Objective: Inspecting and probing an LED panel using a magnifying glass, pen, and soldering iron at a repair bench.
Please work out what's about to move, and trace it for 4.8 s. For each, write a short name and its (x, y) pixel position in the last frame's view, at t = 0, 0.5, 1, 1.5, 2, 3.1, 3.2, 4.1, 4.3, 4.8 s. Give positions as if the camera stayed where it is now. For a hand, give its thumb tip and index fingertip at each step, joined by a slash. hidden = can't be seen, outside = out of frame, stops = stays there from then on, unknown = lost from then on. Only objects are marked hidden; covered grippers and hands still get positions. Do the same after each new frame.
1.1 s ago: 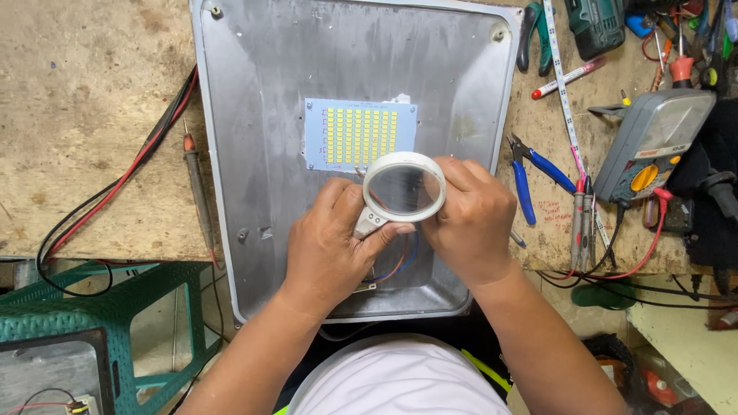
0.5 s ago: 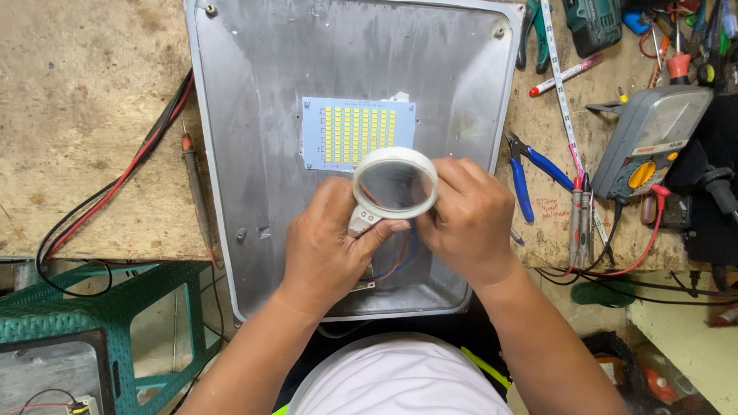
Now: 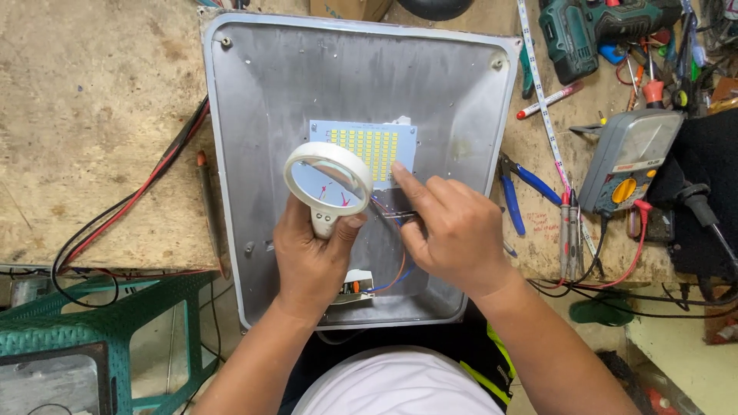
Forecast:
white magnifying glass: (327, 184) (373, 193) (397, 206) (401, 206) (338, 176) (400, 206) (399, 205) (386, 197) (320, 188) (251, 195)
dark metal tweezers: (400, 214) (422, 210) (546, 210) (513, 214) (414, 203) (441, 188) (442, 191) (443, 219) (415, 228) (515, 220)
left hand: (361, 211)/(331, 188) (387, 227)/(357, 198) (396, 236)/(363, 210) (401, 236)/(363, 220) (365, 211)/(339, 187) (402, 236)/(366, 218) (401, 237)/(367, 216) (395, 230)/(366, 199) (389, 226)/(377, 206) (331, 197)/(302, 206)
right hand: (415, 212)/(393, 174) (423, 202)/(406, 176) (520, 184)/(521, 188) (495, 209)/(502, 198) (423, 215)/(423, 203) (441, 195)/(443, 192) (432, 200)/(433, 200) (428, 200)/(425, 192) (406, 233)/(405, 212) (506, 232)/(506, 210)

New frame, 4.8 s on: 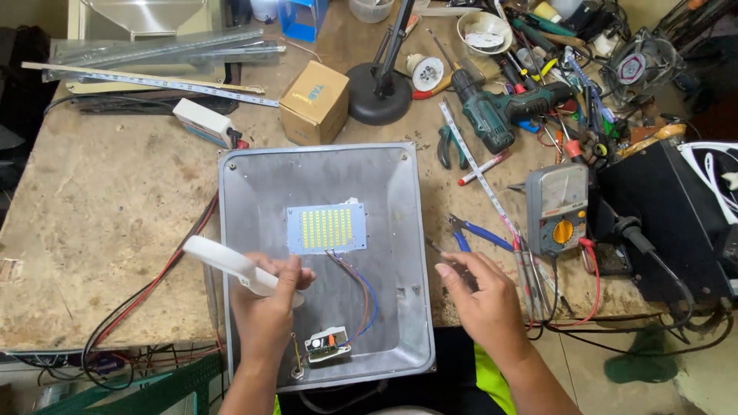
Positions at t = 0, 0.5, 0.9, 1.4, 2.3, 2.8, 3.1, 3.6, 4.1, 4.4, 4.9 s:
white magnifying glass: (234, 265) (253, 267) (245, 272) (244, 285) (295, 248) (335, 257) (332, 261) (335, 265) (331, 264) stops
blue-handled cutters: (470, 233) (470, 233) (470, 233) (470, 233) (470, 233) (498, 203) (538, 186) (416, 239) (367, 240) stops
dark metal tweezers: (452, 263) (462, 243) (450, 277) stops
left hand: (296, 261)/(274, 270) (306, 260)/(293, 270) (299, 256)/(289, 271) (300, 264)/(279, 277) (320, 271)/(297, 256) (344, 287)/(310, 272) (341, 290)/(312, 273) (341, 295)/(314, 277) (336, 293)/(311, 275) stops
right hand: (442, 273)/(443, 256) (463, 250)/(466, 241) (430, 267)/(429, 247) (428, 267)/(425, 258) (479, 255)/(482, 239) (529, 217)/(523, 210) (560, 200)/(551, 181) (419, 262)/(417, 204) (367, 248)/(352, 222) (358, 245)/(348, 223) (364, 246)/(352, 219)

